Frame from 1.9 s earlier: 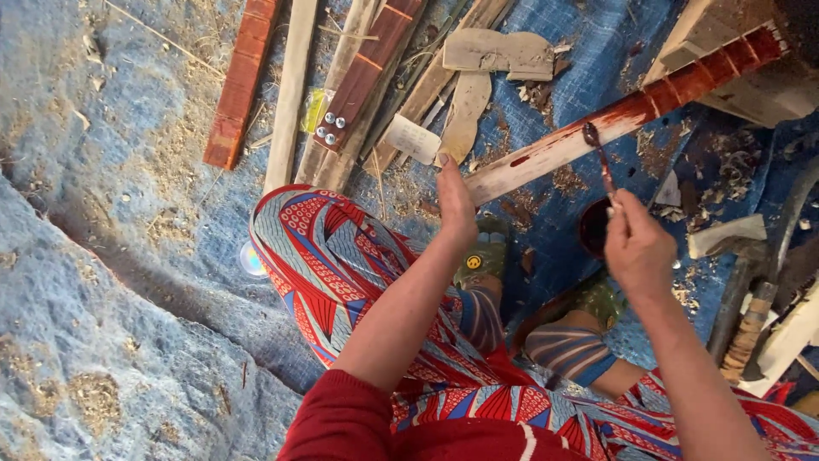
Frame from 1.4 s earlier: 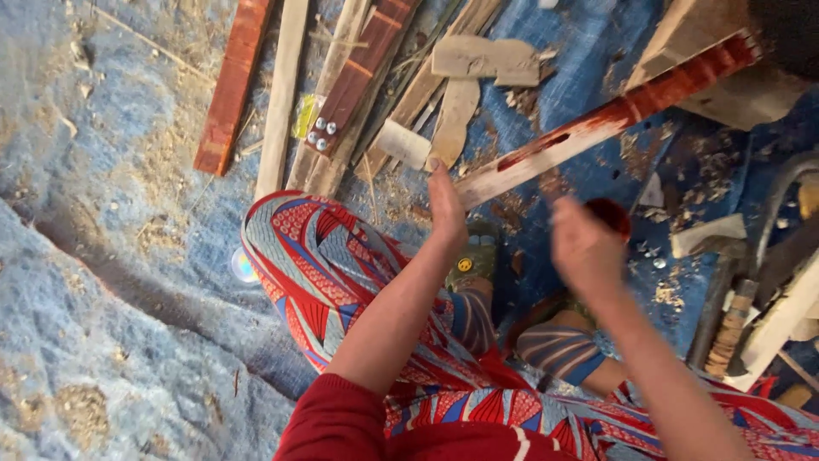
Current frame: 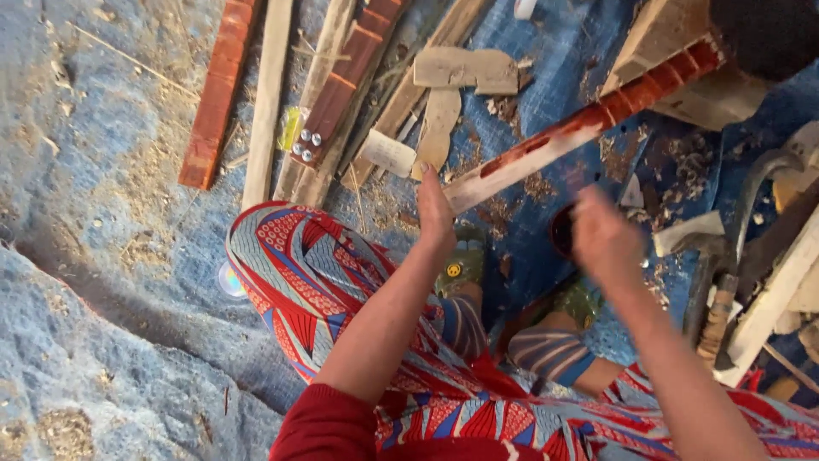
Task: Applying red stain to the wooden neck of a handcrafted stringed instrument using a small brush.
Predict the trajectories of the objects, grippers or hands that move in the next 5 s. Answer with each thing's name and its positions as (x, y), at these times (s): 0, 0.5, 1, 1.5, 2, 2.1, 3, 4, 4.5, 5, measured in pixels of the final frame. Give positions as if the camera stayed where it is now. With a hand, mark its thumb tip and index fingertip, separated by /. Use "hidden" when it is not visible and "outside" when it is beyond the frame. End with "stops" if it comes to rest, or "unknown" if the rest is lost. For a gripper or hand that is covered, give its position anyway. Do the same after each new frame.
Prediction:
small stain brush: (580, 183) (604, 229) (617, 254) (602, 261) (565, 185) (545, 189) (585, 172) (578, 170) (573, 177) (514, 191)
partly stained wooden instrument neck: (584, 125) (575, 122) (567, 131) (575, 122) (573, 121) (570, 122) (575, 128) (576, 118) (580, 120) (583, 120)
left hand: (424, 151)/(424, 174) (422, 162)/(434, 164) (431, 165)/(439, 161) (429, 158)/(435, 159) (424, 157)/(432, 164) (423, 147)/(428, 164) (425, 152)/(437, 167) stops
right hand: (587, 205)/(583, 189) (615, 254)/(612, 233) (628, 279)/(627, 267) (626, 286)/(620, 279) (585, 227)/(580, 212) (561, 231)/(561, 214) (583, 211)/(580, 197) (577, 204)/(573, 189) (572, 206)/(569, 190) (538, 225)/(538, 208)

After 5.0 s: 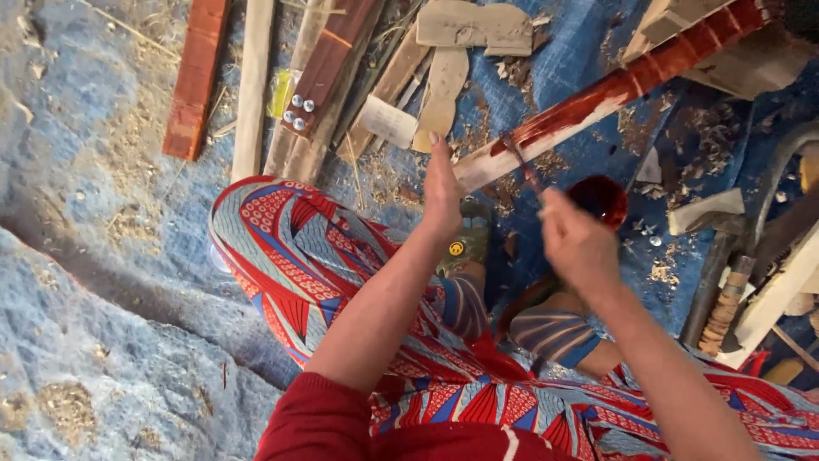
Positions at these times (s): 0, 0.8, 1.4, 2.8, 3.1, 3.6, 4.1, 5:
small stain brush: (527, 170) (537, 200) (554, 220) (631, 161) (599, 159) (607, 147) (653, 209) (619, 248)
partly stained wooden instrument neck: (608, 93) (597, 95) (590, 105) (603, 89) (601, 97) (601, 93) (606, 93) (594, 95)
left hand: (427, 121)/(445, 139) (425, 127)/(441, 144) (431, 131)/(445, 139) (423, 137)/(447, 145) (425, 125)/(440, 137) (424, 131)/(440, 139) (427, 136)/(449, 141) (429, 141)/(442, 142)
right hand: (551, 207)/(552, 189) (556, 221)/(551, 205) (570, 246)/(568, 228) (642, 212)/(644, 191) (614, 203)/(619, 181) (628, 191)/(627, 165) (666, 251)/(665, 230) (645, 278)/(634, 264)

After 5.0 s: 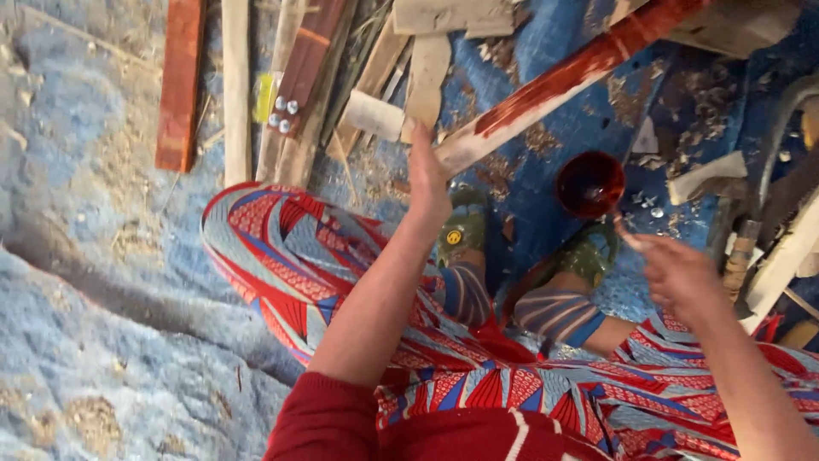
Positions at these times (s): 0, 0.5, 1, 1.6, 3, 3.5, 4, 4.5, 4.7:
small stain brush: (619, 224) (534, 167) (548, 153) (563, 145) (518, 183) (616, 211) (605, 224) (575, 166) (534, 174)
partly stained wooden instrument neck: (580, 69) (568, 74) (571, 76) (576, 72) (579, 76) (566, 79) (561, 77) (571, 76) (570, 76)
left hand: (415, 130)/(431, 131) (410, 117)/(433, 125) (412, 115)/(437, 128) (415, 115)/(437, 128) (414, 114)/(434, 128) (409, 122)/(429, 126) (408, 120)/(429, 122) (411, 125)/(436, 130) (409, 110)/(434, 122)
right hand: (647, 252)/(635, 239) (554, 209)/(553, 193) (555, 201)/(555, 183) (572, 195)/(575, 175) (545, 216)/(545, 197) (639, 244)/(637, 225) (630, 244)/(628, 234) (601, 218)/(597, 197) (556, 215)/(555, 197)

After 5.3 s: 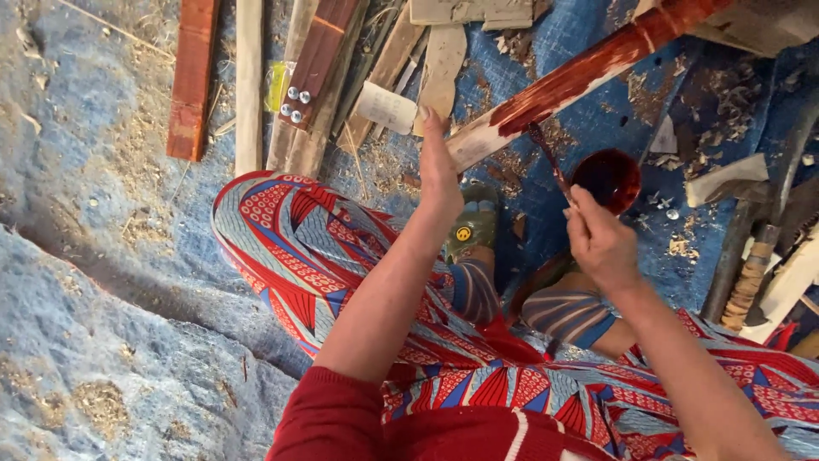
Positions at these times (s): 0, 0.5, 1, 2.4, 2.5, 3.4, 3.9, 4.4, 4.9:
small stain brush: (553, 164) (578, 143) (606, 127) (596, 125) (634, 112) (629, 213) (677, 166) (641, 108) (639, 98)
partly stained wooden instrument neck: (592, 67) (595, 66) (602, 65) (610, 66) (606, 69) (597, 67) (606, 62) stops
left hand: (425, 101)/(444, 115) (423, 101)/(447, 116) (427, 103)/(444, 112) (421, 111)/(443, 119) (422, 109)/(445, 118) (423, 117)/(443, 120) stops
right hand: (577, 204)/(579, 184) (599, 184)/(599, 165) (616, 174)/(618, 152) (611, 169)/(617, 143) (619, 165)/(621, 143) (646, 243)/(645, 232) (697, 201)/(692, 175) (658, 152)/(661, 130) (650, 142)/(650, 118)

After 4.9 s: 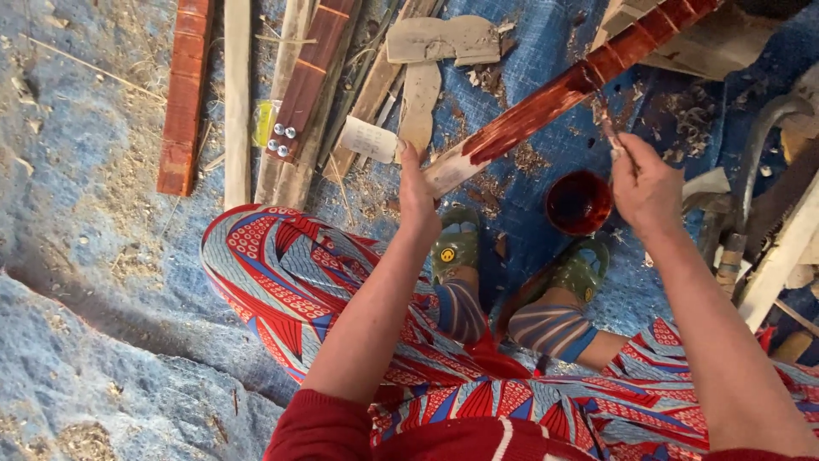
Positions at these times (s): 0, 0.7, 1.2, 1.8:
small stain brush: (605, 119) (604, 130) (607, 132) (589, 141)
right hand: (619, 159)/(617, 137) (610, 169)/(605, 152) (609, 178)/(610, 159) (609, 194)/(614, 168)

